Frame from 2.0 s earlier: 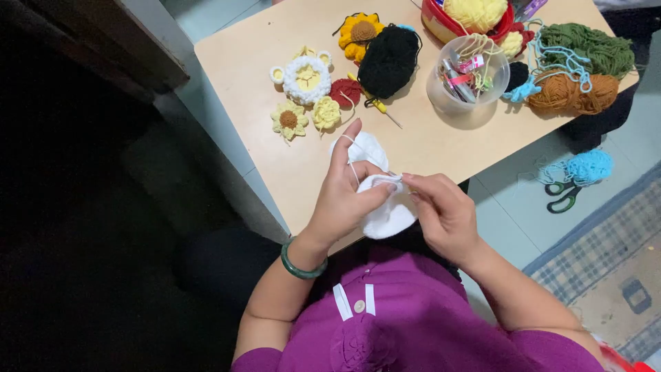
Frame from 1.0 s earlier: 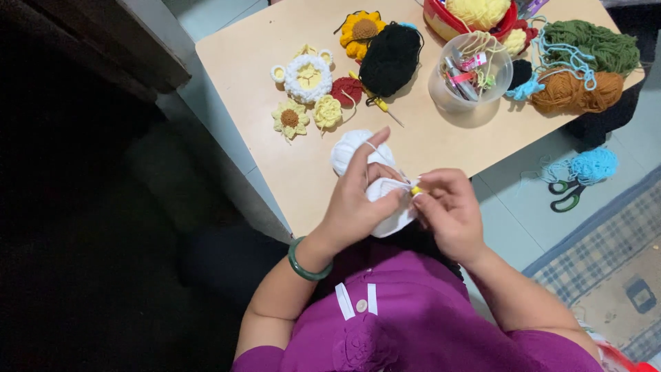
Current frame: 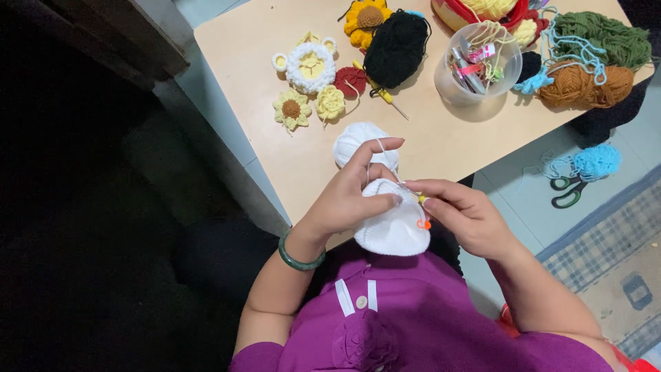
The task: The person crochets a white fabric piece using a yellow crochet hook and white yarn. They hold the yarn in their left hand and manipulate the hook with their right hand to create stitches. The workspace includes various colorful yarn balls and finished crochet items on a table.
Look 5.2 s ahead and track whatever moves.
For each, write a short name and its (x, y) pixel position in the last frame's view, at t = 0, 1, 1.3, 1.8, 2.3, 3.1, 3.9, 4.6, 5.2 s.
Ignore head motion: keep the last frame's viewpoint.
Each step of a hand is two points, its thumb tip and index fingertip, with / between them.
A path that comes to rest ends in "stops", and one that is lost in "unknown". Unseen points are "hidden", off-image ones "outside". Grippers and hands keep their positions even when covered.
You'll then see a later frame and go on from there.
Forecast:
white crocheted fabric piece: (393, 220) (383, 199) (391, 190) (381, 206) (398, 190) (384, 219) (382, 215) (387, 191) (381, 194)
yellow crochet hook: (421, 198) (417, 188) (415, 186) (434, 191) (421, 198) (429, 201) (420, 193) (412, 187) (437, 190)
left hand: (395, 205)/(401, 146) (390, 190)/(397, 142) (397, 179)/(389, 133) (386, 188)/(374, 128) (412, 187)/(416, 170) (389, 205)/(394, 140) (389, 191)/(396, 141) (395, 176)/(360, 121) (390, 182)/(373, 119)
right hand: (427, 198)/(405, 182) (446, 203)/(409, 185) (421, 187)/(407, 166) (433, 194)/(406, 180) (419, 191)/(413, 172) (433, 204)/(424, 187) (441, 201)/(409, 190) (414, 190)/(409, 163) (437, 197)/(410, 178)

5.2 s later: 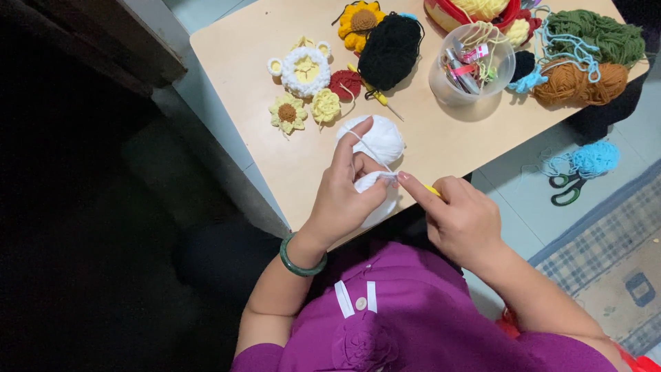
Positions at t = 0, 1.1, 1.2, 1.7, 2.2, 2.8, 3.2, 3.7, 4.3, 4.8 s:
white crocheted fabric piece: (377, 196) (378, 217) (381, 220) (387, 222) (381, 212) (390, 208) (380, 210) (396, 190) (385, 221) (390, 225)
yellow crochet hook: (433, 191) (418, 195) (431, 202) (425, 200) (419, 194) (413, 187) (438, 192) (420, 197) (420, 192) (426, 206)
left hand: (385, 184)/(367, 122) (385, 203)/(381, 128) (390, 205)/(387, 133) (389, 195)/(392, 137) (387, 193)/(387, 134) (396, 184)/(356, 120) (388, 188)/(360, 118) (406, 189)/(409, 157) (393, 205)/(383, 130) (398, 212)/(397, 141)
right hand: (434, 197)/(405, 179) (431, 195)/(425, 192) (437, 202)/(426, 193) (428, 201)/(408, 185) (446, 204)/(407, 188) (415, 191)/(409, 173) (438, 196)/(408, 182) (420, 191)/(413, 172) (431, 193)/(424, 191) (434, 210)/(416, 189)

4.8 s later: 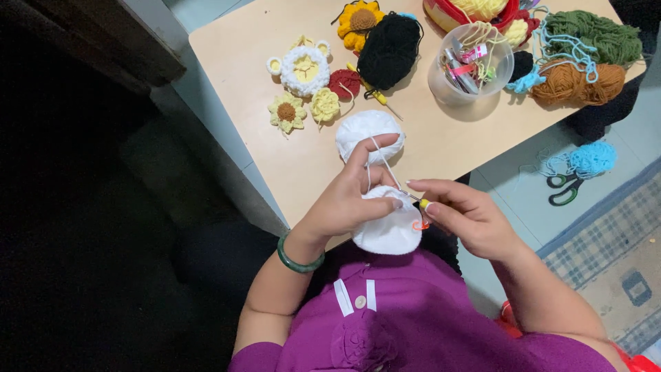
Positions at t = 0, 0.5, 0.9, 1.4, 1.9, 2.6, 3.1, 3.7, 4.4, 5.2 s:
white crocheted fabric piece: (388, 223) (382, 221) (382, 212) (395, 197) (387, 205) (393, 207) (376, 222) (387, 218) (380, 216) (391, 203)
yellow crochet hook: (424, 205) (422, 196) (420, 190) (417, 182) (418, 183) (420, 185) (418, 194) (422, 202) hidden hidden
left hand: (396, 210)/(396, 140) (386, 196)/(389, 137) (389, 195)/(392, 134) (396, 179)/(361, 119) (392, 181)/(386, 121) (399, 188)/(383, 125) (383, 201)/(394, 142) (394, 195)/(398, 145) (391, 193)/(396, 148) (392, 182)/(383, 132)
right hand: (433, 208)/(414, 187) (433, 203)/(405, 191) (450, 205)/(410, 189) (419, 187)/(416, 168) (446, 195)/(417, 180) (422, 191)/(429, 169) (433, 197)/(425, 193) (432, 206)/(415, 192) (449, 207)/(408, 189) (433, 192)/(405, 175)

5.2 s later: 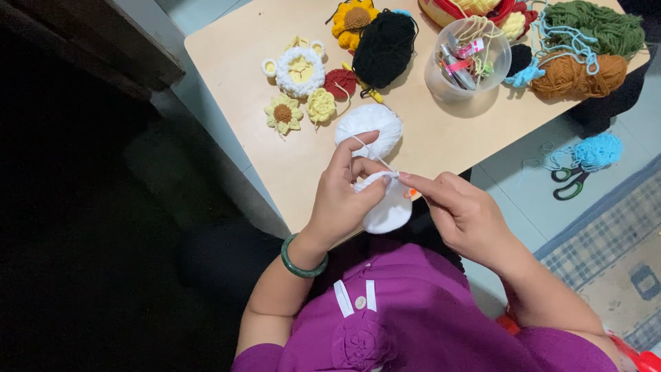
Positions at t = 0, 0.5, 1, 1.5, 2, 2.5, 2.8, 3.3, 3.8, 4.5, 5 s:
white crocheted fabric piece: (386, 205) (386, 181) (396, 199) (381, 199) (394, 183) (383, 209) (380, 209) (380, 217) (386, 213) (376, 209) (390, 173)
yellow crochet hook: hidden hidden hidden (426, 188) (419, 193) (416, 181) (415, 181) (430, 197) (424, 192) (421, 186) (418, 182)
left hand: (387, 183)/(377, 133) (387, 178)/(375, 140) (394, 183)/(365, 124) (388, 181)/(380, 122) (409, 180)/(416, 155) (390, 195)/(385, 130) (384, 194)/(385, 134) (389, 197)/(398, 150) (391, 185)/(396, 148) (388, 189)/(392, 149) (394, 175)/(386, 145)
right hand: (429, 192)/(400, 176) (420, 189)/(403, 169) (421, 183)/(404, 169) (432, 195)/(412, 175) (419, 184)/(409, 163) (423, 189)/(418, 179) (426, 190)/(420, 182) (436, 198)/(426, 185) (429, 195)/(410, 181) (447, 197)/(410, 184) (421, 182)/(407, 158)

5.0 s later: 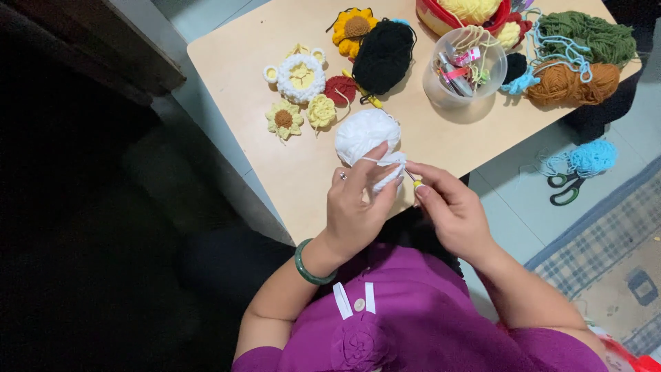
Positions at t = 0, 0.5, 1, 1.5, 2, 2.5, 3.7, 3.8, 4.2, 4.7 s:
white crocheted fabric piece: (389, 176) (395, 208) (383, 190) (386, 207) (377, 211) (392, 216) (386, 191) (387, 185) (398, 195) (380, 205)
yellow crochet hook: (417, 185) (423, 191) (429, 197) (420, 188) (419, 187) (425, 199) (440, 192) (442, 190) (418, 188) (440, 192)
left hand: (394, 178)/(385, 148) (392, 195)/(382, 139) (401, 193)/(396, 137) (401, 195)/(393, 139) (390, 195)/(393, 148) (401, 202)/(408, 165) (397, 188)/(402, 165) (394, 186)/(399, 172) (401, 184)/(386, 137) (390, 189)/(390, 148)
right hand: (420, 185)/(406, 162) (430, 192)/(412, 181) (434, 200)/(419, 181) (418, 193)/(431, 177) (428, 193)/(425, 189) (434, 203)/(415, 186) (448, 200)/(411, 185) (442, 197)/(409, 179) (420, 189)/(415, 171) (442, 194)/(420, 188)

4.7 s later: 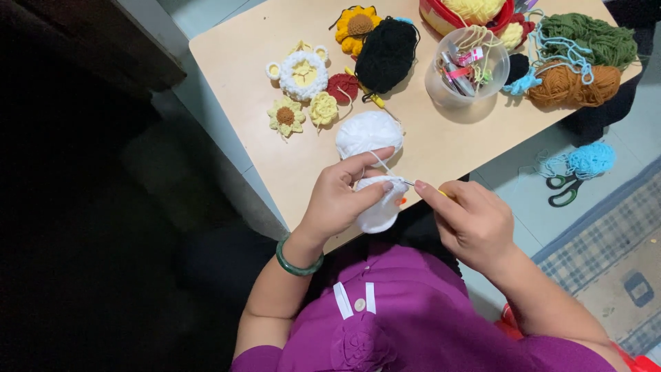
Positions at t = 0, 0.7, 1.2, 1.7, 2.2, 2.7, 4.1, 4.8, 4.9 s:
white crocheted fabric piece: (380, 205) (391, 188) (382, 206) (379, 214) (387, 206) (394, 205) (385, 194) (381, 204) (375, 204)
yellow crochet hook: (440, 192) (420, 199) (417, 182) (427, 195) (425, 194) (426, 195) (417, 195) (413, 188) (415, 190)
left hand: (391, 188)/(391, 148) (402, 185)/(418, 158) (393, 194)/(395, 144) (391, 196)/(406, 160) (401, 189)/(406, 162) (401, 185)/(401, 152) (389, 178)/(378, 127) (383, 175)/(378, 128) (386, 181)/(382, 133)
right hand: (442, 194)/(420, 187) (421, 194)/(407, 168) (427, 191)/(420, 184) (442, 200)/(428, 190) (431, 198)/(414, 179) (430, 194)/(415, 171) (415, 182)/(406, 159) (417, 193)/(406, 173) (419, 195)/(406, 179)

